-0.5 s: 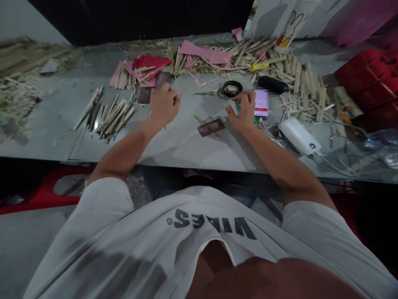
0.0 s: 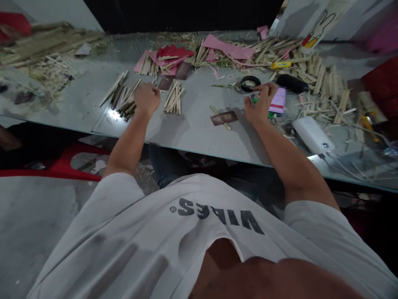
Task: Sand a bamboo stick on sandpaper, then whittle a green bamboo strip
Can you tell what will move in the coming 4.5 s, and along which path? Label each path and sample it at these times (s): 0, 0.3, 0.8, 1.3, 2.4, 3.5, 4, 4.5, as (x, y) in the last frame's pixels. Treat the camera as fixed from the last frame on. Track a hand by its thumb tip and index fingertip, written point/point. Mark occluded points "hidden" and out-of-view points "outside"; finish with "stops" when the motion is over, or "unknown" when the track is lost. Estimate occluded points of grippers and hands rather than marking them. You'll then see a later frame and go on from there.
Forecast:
narrow green and pale bamboo strip: hidden hidden hidden hidden hidden hidden (136, 85) (150, 103)
right hand: (247, 99)/(251, 89) (248, 101)/(249, 88) (246, 98)/(248, 90) (239, 103)/(245, 92) (243, 109)/(245, 97) (244, 109)/(244, 97) stops

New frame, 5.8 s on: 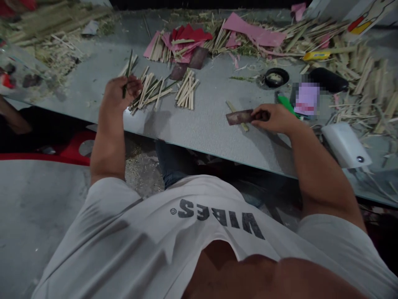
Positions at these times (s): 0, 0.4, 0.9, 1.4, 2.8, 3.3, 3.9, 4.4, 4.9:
dark red sandpaper piece: (240, 117) (238, 117) (219, 110) (220, 107) (219, 104) stops
flat pale bamboo stick: (237, 116) (237, 116) (218, 112) hidden (217, 105) stops
wide green bamboo strip: hidden hidden hidden hidden hidden (124, 80) (170, 62) (244, 124) (226, 117)
thin green bamboo strip: (127, 74) (142, 68) (176, 57) (225, 67) (126, 78) hidden hidden hidden hidden
left hand: (130, 75)/(133, 80) (147, 77)/(146, 76) (177, 64)/(180, 72) (217, 87)/(221, 88) (131, 92)/(132, 90) (133, 74)/(125, 82) (177, 71)/(163, 71) (242, 131)/(232, 127) (224, 121)/(219, 119)
right hand: (247, 120)/(250, 118) (242, 138)/(237, 122) (218, 122)/(221, 111) (212, 111)/(215, 116) (208, 128)/(212, 131) (209, 131)/(211, 134) (214, 117)/(214, 121) (278, 95)/(275, 99) (276, 109)/(284, 108)

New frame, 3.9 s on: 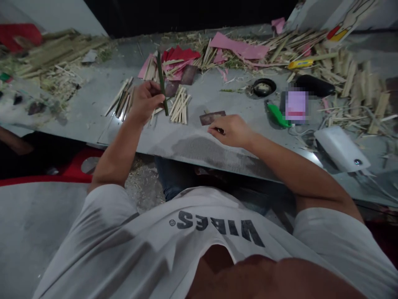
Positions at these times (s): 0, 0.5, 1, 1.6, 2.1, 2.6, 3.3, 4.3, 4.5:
green utility knife: (277, 115) (274, 112) (271, 109) (260, 105) (254, 110) (250, 111) (251, 118) (249, 124) (249, 124)
wide green bamboo strip: (162, 83) (237, 135) (219, 128) (228, 128) (228, 125) (228, 126) (223, 123) (224, 132) (224, 135)
left hand: (169, 90)/(156, 92) (236, 143)/(226, 138) (218, 133)/(213, 131) (239, 127)/(223, 129) (237, 122)/(223, 128) (236, 124)/(223, 127) (226, 127)/(221, 127) (231, 120)/(224, 132) (229, 125)/(223, 135)
right hand: (208, 130)/(209, 134) (268, 104)/(266, 108) (268, 116)/(276, 114) (251, 105)/(248, 113) (243, 114)/(243, 114) (243, 115)/(243, 110) (242, 125)/(243, 116) (246, 128)/(246, 126) (247, 128)/(247, 127)

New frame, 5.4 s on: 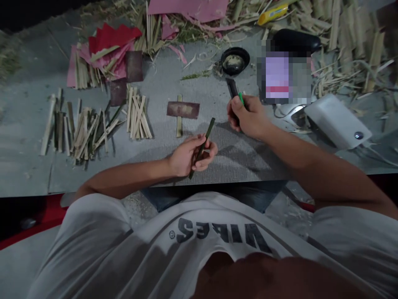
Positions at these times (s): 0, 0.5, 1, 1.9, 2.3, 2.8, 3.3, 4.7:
green utility knife: (236, 98) (230, 115) (226, 121) (226, 151) stops
wide green bamboo strip: (202, 148) (198, 135) (200, 140) (195, 153) stops
left hand: (212, 130)/(202, 147) (201, 107)/(202, 122) (209, 116)/(207, 121) (211, 140)/(204, 137) (214, 143)/(205, 142) (217, 157)/(206, 144) stops
right hand: (222, 95)/(231, 112) (213, 122)/(220, 122) (221, 112)/(218, 132) (207, 143)/(217, 158) (209, 143)/(217, 156) (208, 142)/(218, 157) (207, 136)/(216, 153) (208, 139)/(217, 154)

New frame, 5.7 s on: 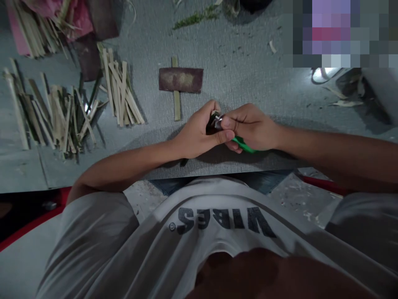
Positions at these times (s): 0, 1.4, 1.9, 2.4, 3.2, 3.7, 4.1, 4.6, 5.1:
green utility knife: (238, 140) (234, 136) (240, 137) (237, 136) (234, 133) (237, 138) (234, 132) (239, 138) (238, 132)
left hand: (235, 135)/(212, 121) (230, 123)/(215, 121) (230, 132)/(215, 122) (240, 123)/(215, 120) (237, 119)/(214, 121) (235, 127)/(209, 121) (237, 118)/(215, 123) (241, 132)/(208, 122) (245, 116)/(216, 119)
right hand: (220, 120)/(232, 138) (211, 110)/(225, 133) (217, 121)/(229, 137) (216, 109)/(230, 130) (214, 106)/(226, 128) (215, 114)/(227, 135) (215, 97)/(226, 127) (215, 115)/(232, 135) (217, 96)/(226, 124)

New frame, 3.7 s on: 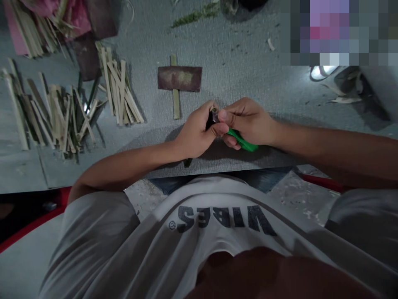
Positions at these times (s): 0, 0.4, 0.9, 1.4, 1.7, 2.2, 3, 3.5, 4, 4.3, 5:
green utility knife: (236, 135) (233, 129) (238, 136) (237, 130) (242, 119) (243, 131) (241, 136) (243, 122) (244, 133) (245, 134) (245, 130)
left hand: (234, 125)/(208, 120) (236, 115)/(214, 121) (240, 129)/(207, 120) (244, 114)/(215, 117) (225, 102)/(211, 116) (220, 116)/(211, 121) (238, 127)/(211, 120) (237, 125)/(208, 119) (237, 123)/(210, 117) (232, 124)/(213, 117) (230, 120)/(213, 113)
right hand: (213, 111)/(226, 133) (214, 95)/(225, 125) (214, 112)/(231, 132) (216, 93)/(225, 122) (225, 80)/(229, 117) (221, 116)/(224, 137) (209, 121)/(227, 138) (222, 85)/(228, 117) (215, 120)/(232, 133) (209, 119)/(231, 134) (214, 118)/(231, 132)

